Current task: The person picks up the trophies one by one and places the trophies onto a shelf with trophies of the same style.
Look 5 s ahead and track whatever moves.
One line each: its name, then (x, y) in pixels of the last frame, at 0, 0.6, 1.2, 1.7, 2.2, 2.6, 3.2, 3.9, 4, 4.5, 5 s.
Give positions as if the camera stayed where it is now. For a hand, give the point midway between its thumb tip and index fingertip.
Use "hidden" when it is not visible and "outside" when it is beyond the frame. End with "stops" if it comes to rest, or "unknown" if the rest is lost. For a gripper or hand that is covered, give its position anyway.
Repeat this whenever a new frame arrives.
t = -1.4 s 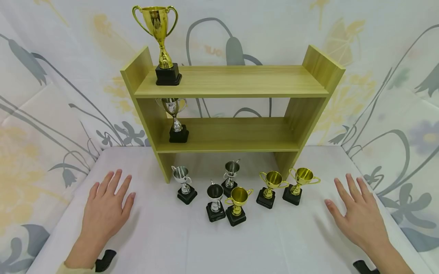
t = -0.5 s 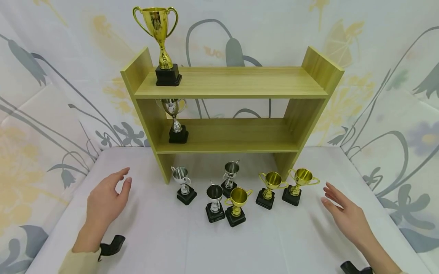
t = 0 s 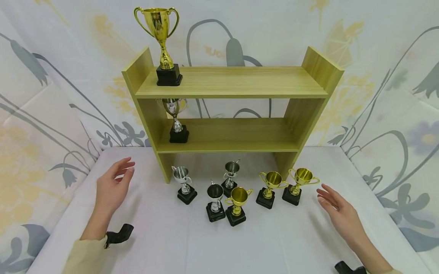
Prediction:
left hand: (134, 163) (150, 152) (158, 144) (161, 142) stops
right hand: (320, 190) (312, 189) (307, 187) (303, 185) stops

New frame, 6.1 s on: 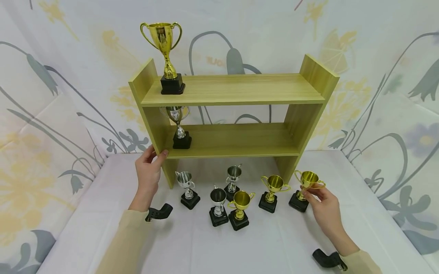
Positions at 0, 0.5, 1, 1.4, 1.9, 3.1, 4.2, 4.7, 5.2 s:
gold trophy with black base: (305, 190) (309, 188) (312, 186) (316, 185) (319, 183) (315, 184) (304, 185) (296, 186) (292, 185)
right hand: (304, 188) (308, 185) (312, 184) (315, 183) (318, 181) (314, 182) (305, 185) (296, 185) (292, 184)

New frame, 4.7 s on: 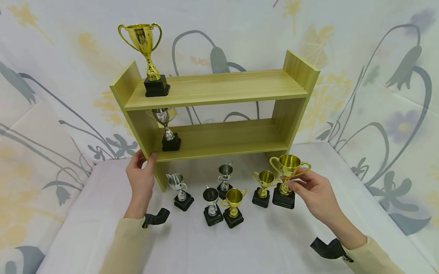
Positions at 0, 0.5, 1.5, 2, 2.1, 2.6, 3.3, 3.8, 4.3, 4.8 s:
gold trophy with black base: (287, 180) (282, 180) (275, 180) (272, 179) (271, 179) (272, 176) (272, 158) (269, 144) (267, 128) (264, 113)
right hand: (287, 179) (283, 178) (276, 179) (272, 178) (271, 178) (272, 175) (273, 158) (270, 144) (267, 129) (264, 114)

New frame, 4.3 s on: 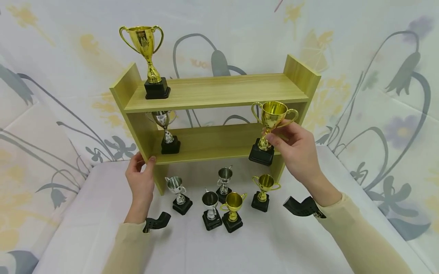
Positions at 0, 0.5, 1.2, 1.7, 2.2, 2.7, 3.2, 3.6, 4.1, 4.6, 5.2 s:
gold trophy with black base: (268, 132) (265, 117) (262, 106) (257, 95) (252, 86) (244, 73) (233, 66) (229, 62) (220, 65) (217, 65) (213, 64)
right hand: (268, 133) (265, 118) (262, 106) (258, 96) (251, 85) (245, 70) (236, 60) (231, 55) (222, 57) (219, 58) (214, 59)

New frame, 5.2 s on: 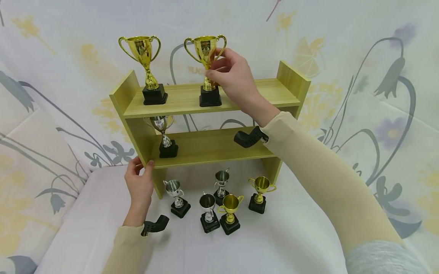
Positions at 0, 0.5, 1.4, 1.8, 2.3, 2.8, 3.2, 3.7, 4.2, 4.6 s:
gold trophy with black base: (208, 71) (203, 69) (198, 69) (195, 68) (191, 67) (187, 67) stops
right hand: (209, 66) (204, 66) (200, 67) (196, 66) (192, 66) (188, 66) (188, 65) (197, 64) (206, 65) (215, 65)

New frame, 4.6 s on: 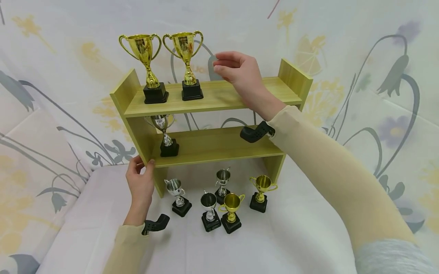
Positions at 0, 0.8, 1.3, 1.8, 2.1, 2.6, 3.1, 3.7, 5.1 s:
right hand: (216, 64) (230, 70) (237, 80) (243, 91) (246, 98) (248, 113) (250, 126) (253, 142) (249, 181)

